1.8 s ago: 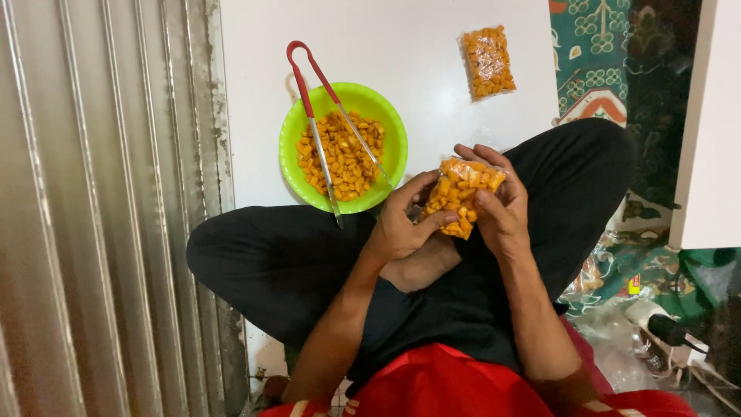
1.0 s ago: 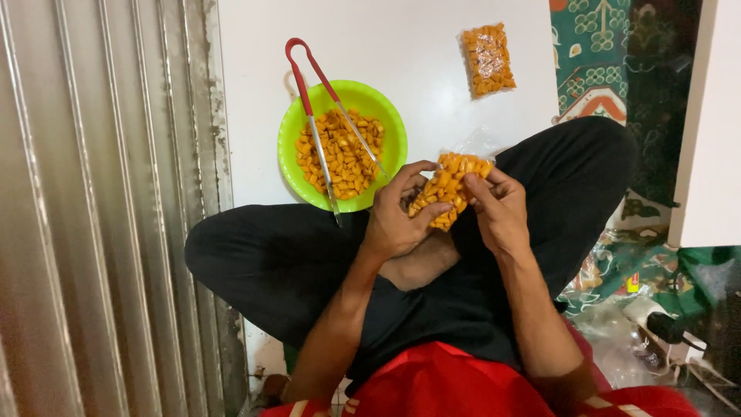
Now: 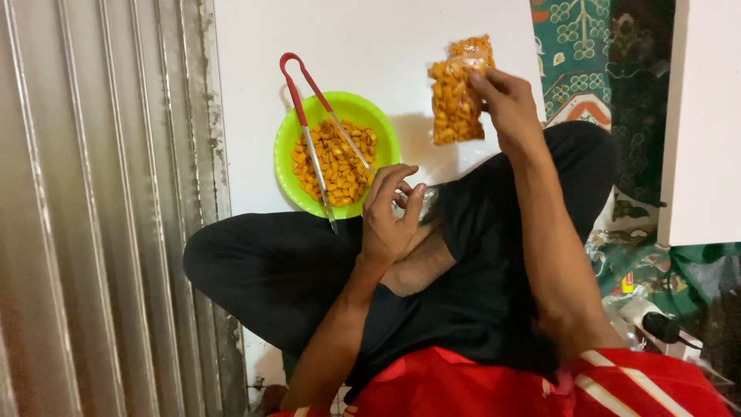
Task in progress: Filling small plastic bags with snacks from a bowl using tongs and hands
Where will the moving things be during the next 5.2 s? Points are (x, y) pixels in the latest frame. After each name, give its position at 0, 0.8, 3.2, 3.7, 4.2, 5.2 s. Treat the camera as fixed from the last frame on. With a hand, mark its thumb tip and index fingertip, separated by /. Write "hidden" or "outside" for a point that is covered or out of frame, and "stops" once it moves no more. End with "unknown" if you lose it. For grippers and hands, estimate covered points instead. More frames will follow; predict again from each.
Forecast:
clear bag filled with orange snacks: (457, 102) (440, 82) (483, 86) stops
left hand: (422, 190)/(418, 171) (426, 195)/(429, 186) outside (675, 200)/(727, 128) unknown
right hand: (475, 77)/(468, 87) (447, 49)/(452, 60) (599, 123)/(612, 110) (562, 119)/(574, 109) (502, 128)/(507, 117) (488, 136)/(485, 134)

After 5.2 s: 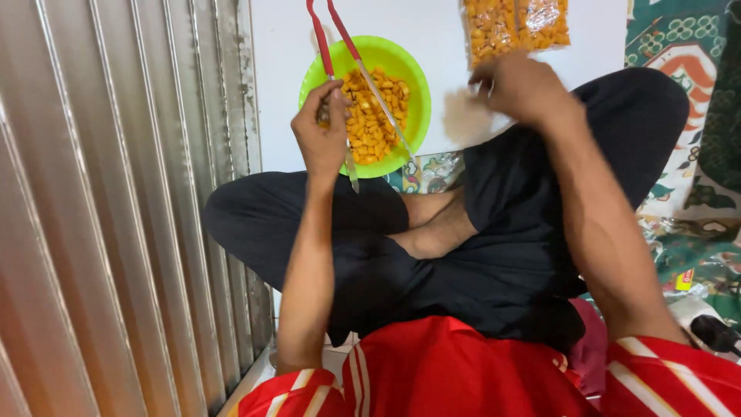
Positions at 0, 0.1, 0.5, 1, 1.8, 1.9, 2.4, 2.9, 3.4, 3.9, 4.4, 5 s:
small clear plastic bag: hidden hidden hidden hidden (458, 109) (459, 92) (428, 78) (369, 22) (399, 47) (413, 58) (430, 61) (422, 70)
left hand: (336, 91)/(344, 82) (337, 95)/(345, 84) (340, 96)/(348, 86) (330, 94)/(340, 84) (311, 91)/(314, 79) (312, 89)/(316, 78) (389, 101)/(376, 56) (323, 61)/(331, 57) (371, 69)/(385, 63) (378, 76)/(394, 79) (435, 111)/(418, 92) (407, 83)/(413, 79)
right hand: (482, 83)/(480, 80) (486, 102)/(484, 95) (490, 128)/(480, 105) (477, 130)/(475, 125) (484, 108)/(480, 101) (495, 86)/(492, 78) (476, 92)/(469, 81) (466, 104)/(466, 83) (464, 144)/(465, 140) (475, 48)/(460, 39) (461, 71)/(480, 65) (448, 90)/(455, 82)

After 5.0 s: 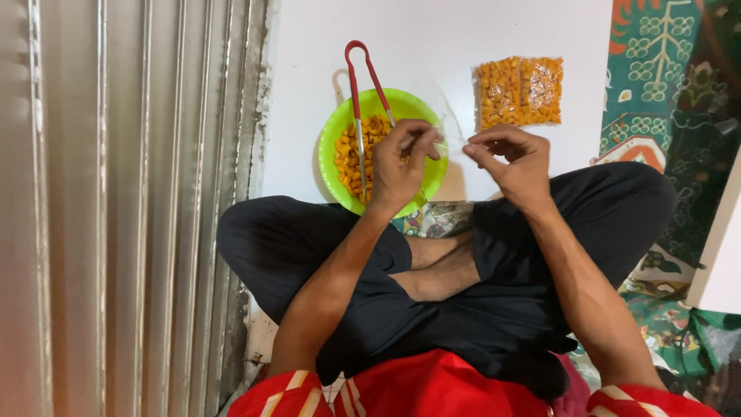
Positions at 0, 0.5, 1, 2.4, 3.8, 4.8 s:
small clear plastic bag: (446, 125) (442, 126) (447, 127) (442, 146) (458, 142) (457, 155)
left hand: (432, 134)/(437, 132) (443, 152)/(443, 148) (442, 156)/(447, 150) (433, 155)/(435, 156) (442, 140)/(445, 153) (442, 157)/(457, 162)
right hand: (465, 147)/(473, 141) (458, 149)/(461, 145) (456, 152)/(459, 146) (454, 150)/(457, 136) (465, 156)/(473, 127) (475, 162)/(460, 144)

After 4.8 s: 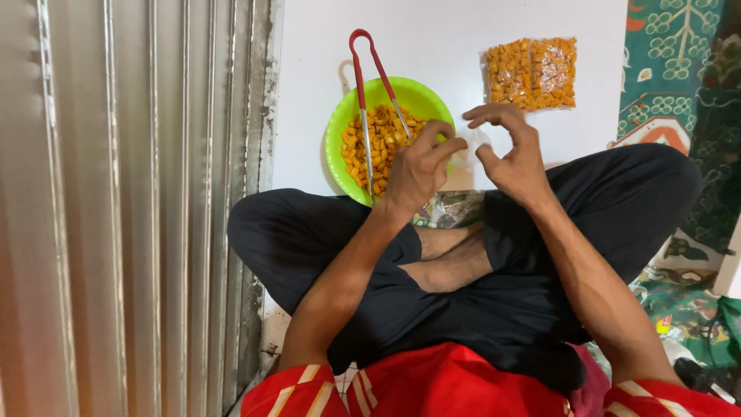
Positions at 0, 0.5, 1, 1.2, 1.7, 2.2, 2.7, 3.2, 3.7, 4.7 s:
small clear plastic bag: (465, 141) (465, 148) (458, 156) (454, 165) (459, 151) (461, 150) (449, 158) (442, 166) (442, 167) (452, 150)
left hand: (450, 144)/(465, 149) (444, 143)/(458, 139) (447, 156)/(451, 142) (445, 161)/(457, 144) (447, 150)/(453, 140) (453, 161)/(456, 156) (439, 157)/(443, 138) (439, 143)/(441, 133) (434, 149)/(440, 143) (445, 168)/(439, 164)
right hand: (485, 149)/(468, 130) (450, 174)/(455, 119) (459, 175)/(452, 133) (457, 182)/(449, 140) (460, 174)/(457, 126) (461, 168)/(461, 123) (460, 182)/(450, 139) (461, 185)/(446, 144) (459, 184)/(442, 137) (460, 173)/(457, 126)

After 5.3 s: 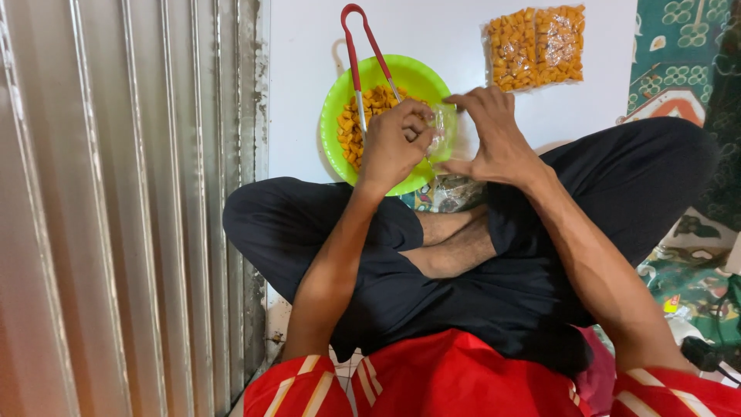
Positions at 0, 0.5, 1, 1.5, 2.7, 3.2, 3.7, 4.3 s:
small clear plastic bag: (447, 134) (455, 125) (460, 126) (463, 133) (464, 134) (465, 136) (475, 124) (468, 124)
left hand: (430, 129)/(431, 115) (442, 127)/(444, 98) (432, 120)/(435, 106) (447, 130)/(462, 130) (473, 132)/(446, 129) (475, 133)/(453, 130) (412, 117)/(345, 88) (372, 103)/(360, 63)
right hand: (446, 164)/(447, 100) (461, 125)/(470, 112) (446, 154)/(460, 81) (452, 152)/(454, 108) (452, 140)/(447, 112) (460, 143)/(446, 116) (446, 137)/(454, 113) (443, 138)/(451, 113)

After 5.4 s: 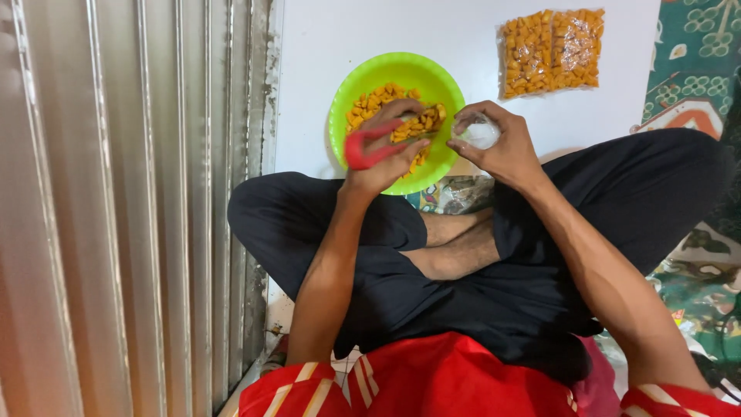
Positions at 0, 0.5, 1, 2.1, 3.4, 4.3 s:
red-handled metal tongs: (391, 136) (392, 130) (327, 131) (386, 123) (389, 121) (364, 134)
left hand: (428, 141)/(421, 109) (426, 134)/(417, 112) (394, 125)/(375, 107) (409, 133)/(397, 115) (419, 137)/(408, 105) (424, 143)/(410, 121)

